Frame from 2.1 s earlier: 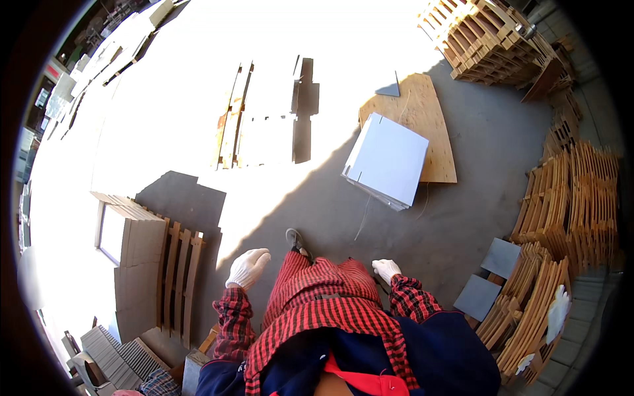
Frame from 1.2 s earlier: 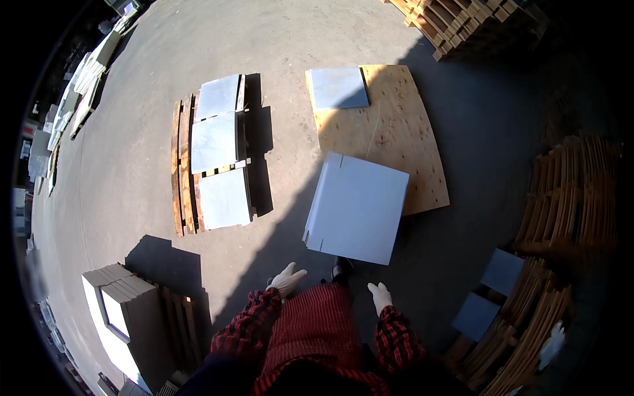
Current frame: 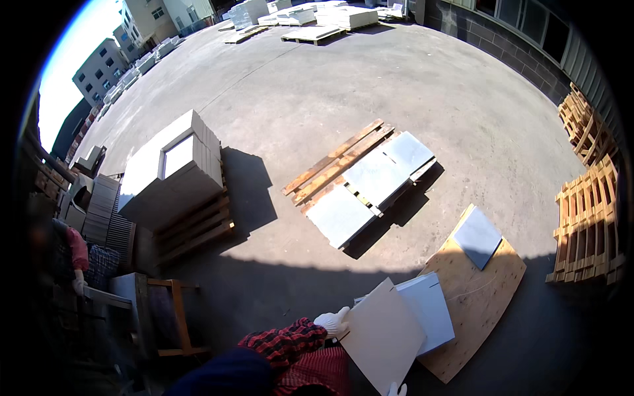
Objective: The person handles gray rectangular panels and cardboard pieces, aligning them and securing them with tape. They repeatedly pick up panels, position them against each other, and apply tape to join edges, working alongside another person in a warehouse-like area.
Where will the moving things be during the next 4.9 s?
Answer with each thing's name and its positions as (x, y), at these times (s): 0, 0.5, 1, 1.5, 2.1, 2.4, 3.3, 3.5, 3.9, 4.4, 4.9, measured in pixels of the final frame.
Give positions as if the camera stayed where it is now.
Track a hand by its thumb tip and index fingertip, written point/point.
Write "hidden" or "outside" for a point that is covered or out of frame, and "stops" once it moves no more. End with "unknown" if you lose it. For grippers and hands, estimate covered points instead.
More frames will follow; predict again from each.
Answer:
white cardboard box: (383, 335) (226, 326) (126, 337) (99, 346) (100, 341) (103, 343) stops
left hand: (345, 325)/(343, 312) (182, 354)/(188, 342) (115, 368)/(118, 367) (100, 373)/(107, 378) (96, 358)/(96, 355) (101, 360)/(92, 353) (99, 374)/(101, 368) (107, 377)/(101, 367) (106, 378)/(101, 368) (101, 375)/(107, 374) (97, 366)/(93, 361)
right hand: (392, 382)/(400, 382) (270, 334)/(272, 318) (121, 301)/(119, 295) (89, 307)/(91, 303) (89, 311)/(91, 307) (97, 316)/(89, 317) (85, 322)/(91, 318) (85, 321)/(90, 318) (88, 318)/(92, 313) (93, 323)/(99, 318) (95, 321)/(98, 320)

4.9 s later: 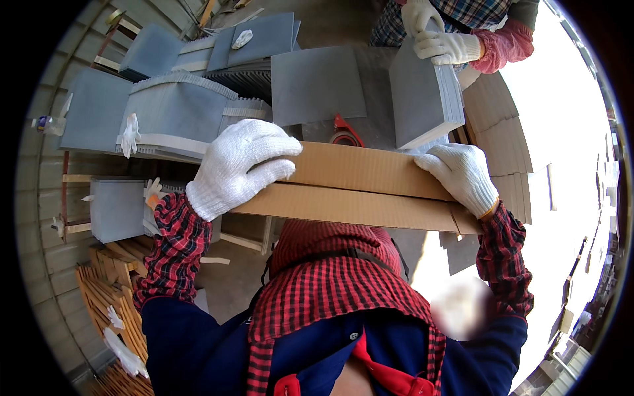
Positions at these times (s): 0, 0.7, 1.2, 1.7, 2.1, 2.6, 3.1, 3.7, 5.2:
white cardboard box: (359, 188) (364, 181) (376, 156) (338, 131) (333, 154) (330, 163) (344, 206) (323, 197) (339, 222)
left hand: (281, 165)/(288, 140) (306, 190)/(314, 149) (293, 164)/(281, 140) (292, 165)/(280, 143) (282, 174)/(289, 158) (284, 184)/(293, 163) (317, 220)/(332, 215) (274, 210)/(296, 202) (308, 179)/(326, 184)
right hand: (424, 164)/(420, 159) (415, 211)/(425, 173) (480, 194)/(472, 144) (417, 148)/(416, 136) (407, 164)/(405, 153) (387, 180)/(388, 166) (371, 217)/(368, 180) (300, 226)/(291, 191) (338, 237)/(375, 177)

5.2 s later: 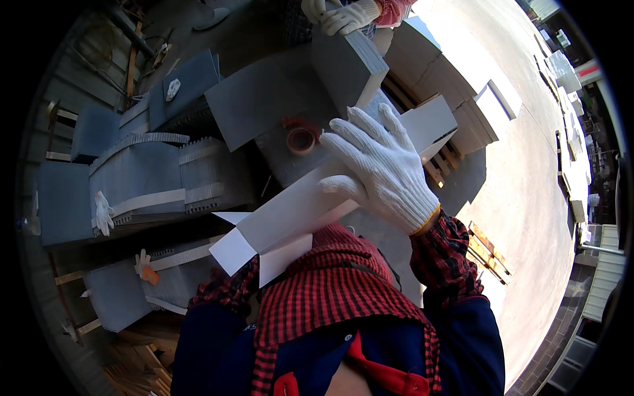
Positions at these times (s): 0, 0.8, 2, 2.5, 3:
white cardboard box: (322, 198) (348, 161) (401, 225) (410, 198) (501, 143)
left hand: (278, 181)/(296, 180) (220, 197)/(225, 192) (229, 199)/(236, 196) (285, 141)/(292, 140) (442, 118)/(449, 130)
right hand: (325, 192)/(332, 128) (467, 185)/(448, 159) (500, 175)/(486, 162) (468, 187)/(456, 183) (486, 237)/(472, 211)

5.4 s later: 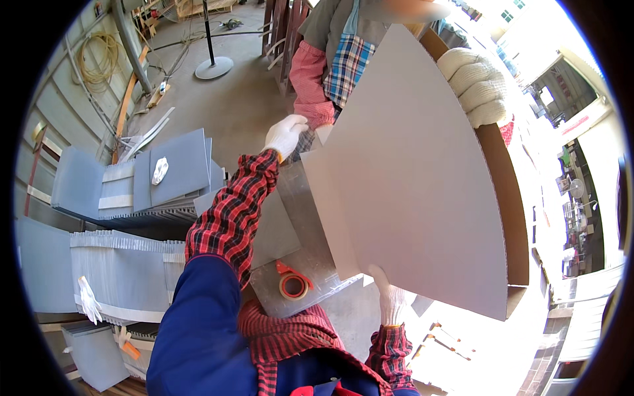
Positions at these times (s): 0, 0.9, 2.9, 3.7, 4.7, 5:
white cardboard box: (416, 183) (386, 201) (359, 225) (357, 232) (348, 232) (351, 224)
red tape dispenser: (293, 283) (293, 283) (293, 283) (293, 283) (291, 284) (331, 324)
left hand: (304, 122)/(302, 118) (391, 143)/(382, 144) (373, 208)/(373, 196) (341, 218)/(344, 207) (367, 230)/(390, 233) (369, 230)/(394, 230)
right hand: (371, 266)/(378, 257) (359, 255)/(376, 250) (391, 252)/(389, 237) (368, 262)/(383, 244) (302, 281)/(306, 275) (337, 329)/(336, 317)

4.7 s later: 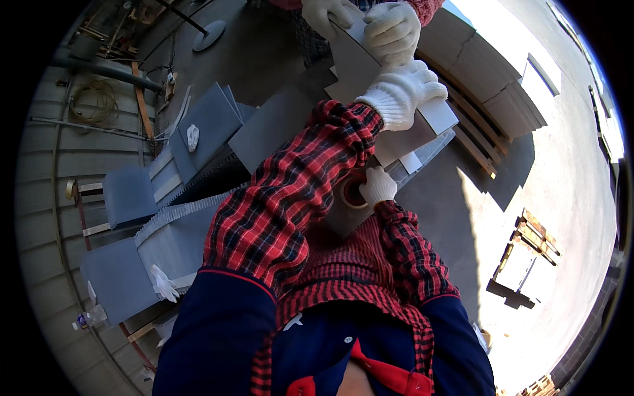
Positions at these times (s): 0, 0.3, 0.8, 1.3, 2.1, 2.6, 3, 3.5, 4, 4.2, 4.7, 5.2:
white cardboard box: (391, 109) (390, 97) (379, 84) (376, 84) (338, 63) stops
red tape dispenser: (355, 191) (407, 228) (495, 178) (479, 123) (445, 102) (406, 101) (417, 102) (414, 104) (393, 85) (437, 100) (376, 44) (370, 48)
left hand: (412, 100)/(440, 97) (413, 99)/(443, 90) (409, 98)/(425, 65) (406, 85)/(418, 79) (394, 86)/(409, 80) (384, 54)/(411, 75) (374, 51)/(402, 69) (383, 58)/(406, 75) (371, 48)/(372, 53) (320, 1)/(319, 16) (333, 7)/(330, 17) (346, 27)/(343, 43)
right hand: (367, 185)/(369, 177) (414, 233)/(412, 219) (498, 191)/(497, 170) (495, 139)/(491, 98) (466, 140)/(484, 92) (443, 137)/(462, 90) (448, 135)/(474, 98) (443, 141)/(469, 102) (436, 136)/(446, 79) (463, 145)/(482, 95) (412, 73)/(408, 36) (401, 74)/(399, 40)

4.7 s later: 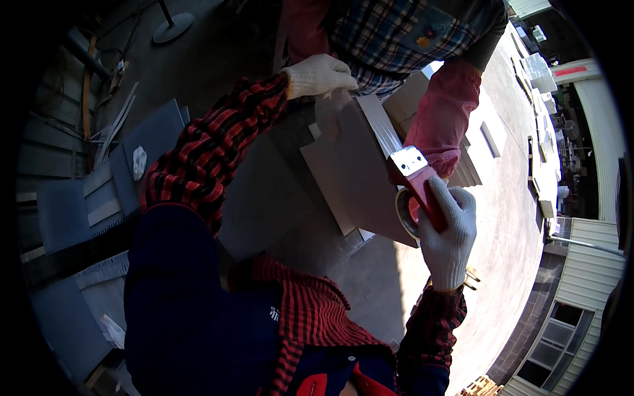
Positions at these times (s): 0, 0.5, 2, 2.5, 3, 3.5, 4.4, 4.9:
white cardboard box: (362, 168) (362, 168) (385, 199) (399, 204) (387, 191) (383, 184) (382, 166) (376, 171)
red tape dispenser: (416, 193) (405, 186) (439, 283) (429, 291) (384, 294) (362, 283) (324, 264) (324, 264)
left hand: (357, 84)/(347, 90) (352, 102)/(339, 112) (371, 163)/(410, 152) (403, 250)/(429, 221) (414, 230)/(423, 226) (398, 225)/(412, 218) (356, 203)/(372, 191) (364, 219)/(359, 211)
right hand: (424, 210)/(437, 181) (413, 204)/(425, 176) (432, 296)/(444, 277) (415, 297)/(425, 282) (378, 294)/(378, 288) (324, 246)/(328, 237) (426, 191)/(440, 155) (427, 180)/(416, 163)

